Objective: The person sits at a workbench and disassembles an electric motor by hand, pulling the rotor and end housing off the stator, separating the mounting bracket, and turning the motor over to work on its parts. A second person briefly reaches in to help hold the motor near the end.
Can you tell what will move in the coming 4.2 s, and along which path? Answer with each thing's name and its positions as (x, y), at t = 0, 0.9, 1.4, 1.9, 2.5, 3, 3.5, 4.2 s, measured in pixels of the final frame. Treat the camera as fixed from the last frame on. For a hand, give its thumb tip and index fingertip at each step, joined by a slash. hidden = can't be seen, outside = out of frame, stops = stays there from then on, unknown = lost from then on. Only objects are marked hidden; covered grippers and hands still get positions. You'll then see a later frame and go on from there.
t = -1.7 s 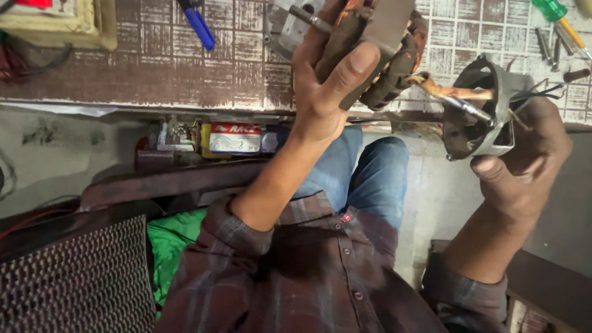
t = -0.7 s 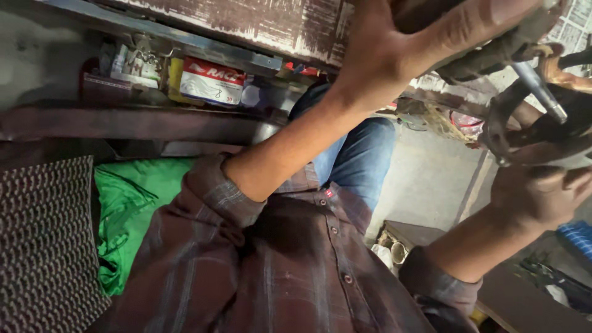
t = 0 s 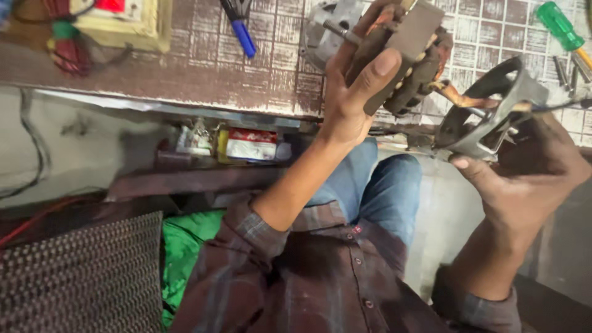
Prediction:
motor stator with rotor shaft: (402, 54) (388, 51) (399, 52) (388, 51) (402, 49) (408, 50) (418, 55) (408, 52)
dull gray motor end housing: (490, 111) (457, 103) (455, 94) (447, 85) (451, 85) (442, 87) (451, 93) (445, 84)
left hand: (389, 63)/(388, 11) (366, 45)/(385, 9) (384, 51)/(401, 4) (371, 49)/outside (388, 46)/outside (404, 30)/(419, 6) (425, 34)/(422, 2) (405, 38)/outside
right hand: (452, 150)/(497, 102) (422, 141)/(475, 91) (421, 142)/(464, 84) (469, 96)/(520, 51) (481, 73)/(500, 65) (483, 99)/(488, 67) (493, 78)/(503, 62) (414, 125)/(485, 57)

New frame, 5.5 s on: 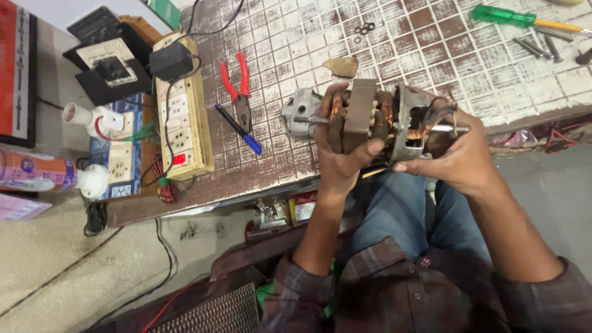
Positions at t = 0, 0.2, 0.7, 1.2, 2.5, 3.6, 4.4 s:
motor stator with rotor shaft: (359, 117) (360, 115) (370, 112) (351, 121) (352, 123) (418, 173) (401, 249)
dull gray motor end housing: (410, 125) (407, 124) (396, 119) (382, 125) (385, 125) (455, 146) (433, 236)
left hand: (379, 146)/(346, 87) (379, 145)/(347, 87) (374, 154)/(334, 88) (339, 138)/(317, 88) (359, 156)/(331, 92) (370, 197)/(353, 165) (432, 256)/(415, 226)
right hand: (394, 168)/(407, 111) (394, 170)/(402, 102) (381, 166)/(394, 87) (373, 170)/(384, 91) (363, 173)/(385, 89) (430, 216)/(466, 123) (402, 248)/(441, 184)

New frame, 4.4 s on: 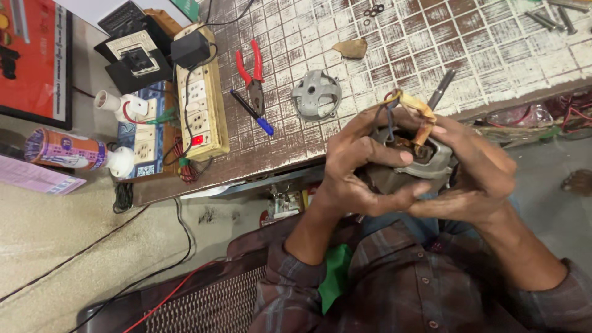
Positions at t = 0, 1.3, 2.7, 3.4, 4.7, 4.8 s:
motor stator with rotor shaft: (393, 174) (387, 79) (381, 109) (381, 109) (337, 127) (326, 123)
dull gray motor end housing: (421, 157) (380, 60) (363, 97) (363, 97) (318, 122) (307, 121)
silver motor end cover: (316, 95) (316, 95) (406, 161) (513, 263) (452, 160) (455, 147)
left hand: (425, 190)/(408, 160) (403, 106)/(364, 62) (403, 210)/(358, 171) outside/(230, 261) (355, 151)/(318, 109) (345, 147)/(316, 113)
right hand: (401, 193)/(436, 126) (417, 102)/(408, 49) (417, 229)/(464, 152) (513, 281)/(512, 201) (429, 216)/(473, 131) (432, 205)/(474, 115)

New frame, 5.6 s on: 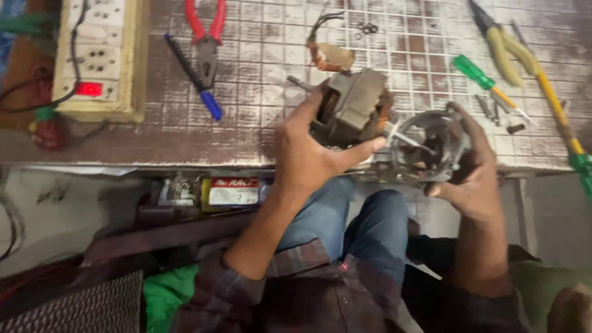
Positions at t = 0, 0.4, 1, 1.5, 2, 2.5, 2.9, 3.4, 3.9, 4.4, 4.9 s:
motor stator with rotor shaft: (358, 106) (357, 112) (352, 118) (359, 112) (359, 110) (355, 112) (355, 117) (350, 120) (353, 129) (354, 127) (355, 120)
dull gray motor end housing: (333, 100) (332, 105) (330, 109) (333, 107) (334, 107) (329, 109) (328, 115) (323, 119) (326, 122) (326, 118) (327, 111)
silver motor end cover: (428, 148) (427, 150) (396, 144) (391, 131) (390, 128) (392, 132) (391, 138) (384, 143) (384, 158) (382, 158) (381, 149)
left hand: (381, 143)/(339, 85) (380, 149)/(337, 91) (373, 153)/(340, 102) (362, 145)/(337, 99) (363, 145)/(340, 100) (364, 148)/(342, 106) (361, 154)/(341, 112) (358, 157)/(338, 118) (347, 156)/(329, 111) (348, 152)/(327, 107) (346, 148)/(323, 103)
right hand: (425, 195)/(454, 109) (402, 190)/(448, 114) (375, 187)/(428, 113) (376, 168)/(416, 102) (374, 170)/(410, 107) (377, 173)/(410, 105) (376, 182)/(406, 105) (370, 186)/(400, 114) (375, 195)/(384, 149) (377, 187)/(405, 126) (364, 179)/(407, 126)

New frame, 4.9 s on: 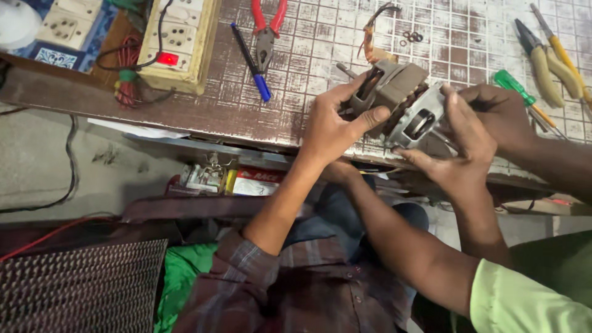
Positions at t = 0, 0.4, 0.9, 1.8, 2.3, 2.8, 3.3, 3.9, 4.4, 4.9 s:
motor stator with rotor shaft: (398, 94) (378, 87) (370, 100) (365, 99) (364, 101) (361, 84) (374, 99) (381, 129) (385, 122) (362, 114)
dull gray motor end housing: (372, 83) (355, 84) hidden hidden hidden hidden hidden (375, 107) (382, 100) (362, 90)
silver motor end cover: (421, 118) (404, 103) (396, 120) (391, 121) (386, 116) (386, 102) (386, 130) (388, 167) (390, 154) (364, 112)
left hand: (387, 114)/(369, 75) (373, 97)/(367, 76) (378, 131)/(369, 74) (388, 147)/(369, 78) (377, 136)/(373, 95) (377, 119)/(364, 70) (376, 153)/(367, 81) (370, 193)/(372, 96) (372, 177)/(370, 91) (339, 104)/(356, 82)
right hand: (399, 151)/(451, 93) (393, 146)/(431, 67) (401, 164)/(407, 99) (418, 141)/(400, 80) (410, 180)/(410, 165) (419, 122)/(410, 75) (421, 153)/(400, 90) (539, 157)/(458, 115) (450, 143)/(414, 98) (409, 95)/(393, 78)

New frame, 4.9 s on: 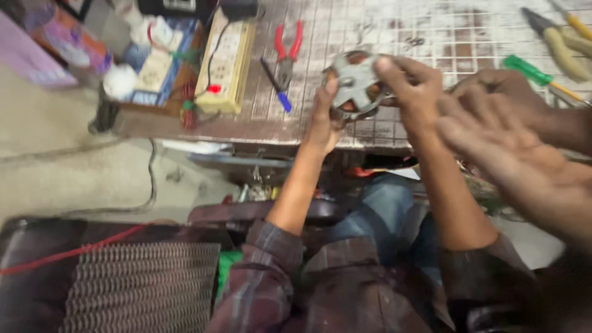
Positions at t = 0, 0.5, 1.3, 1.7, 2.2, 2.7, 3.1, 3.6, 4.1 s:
motor stator with rotor shaft: (354, 85) (287, 58) (277, 80) (273, 82) (304, 54) (321, 58) (354, 63) (343, 81) (327, 75)
dull gray motor end housing: (346, 62) (315, 50) (301, 78) (299, 80) (323, 44) (303, 52) (336, 56) (322, 77) (305, 71)
silver motor end cover: (355, 83) (259, 72) (256, 82) (252, 82) (285, 85) (342, 75) (371, 82) (382, 94) (426, 101)
left hand: (334, 80)/(353, 66) (243, 76)/(309, 25) (305, 58)/(333, 43) (277, 73)/(315, 43) (279, 62)/(320, 29) (339, 90)/(301, 40) (344, 76)/(309, 44) (334, 71)/(342, 60) (311, 66)/(322, 54)
right hand: (377, 55)/(373, 51) (344, 132)/(350, 99) (306, 160)/(315, 118) (212, 149)/(194, 139) (323, 100)/(336, 38) (328, 126)/(376, 45) (331, 93)/(385, 34) (356, 109)/(401, 60) (386, 116)/(446, 68)

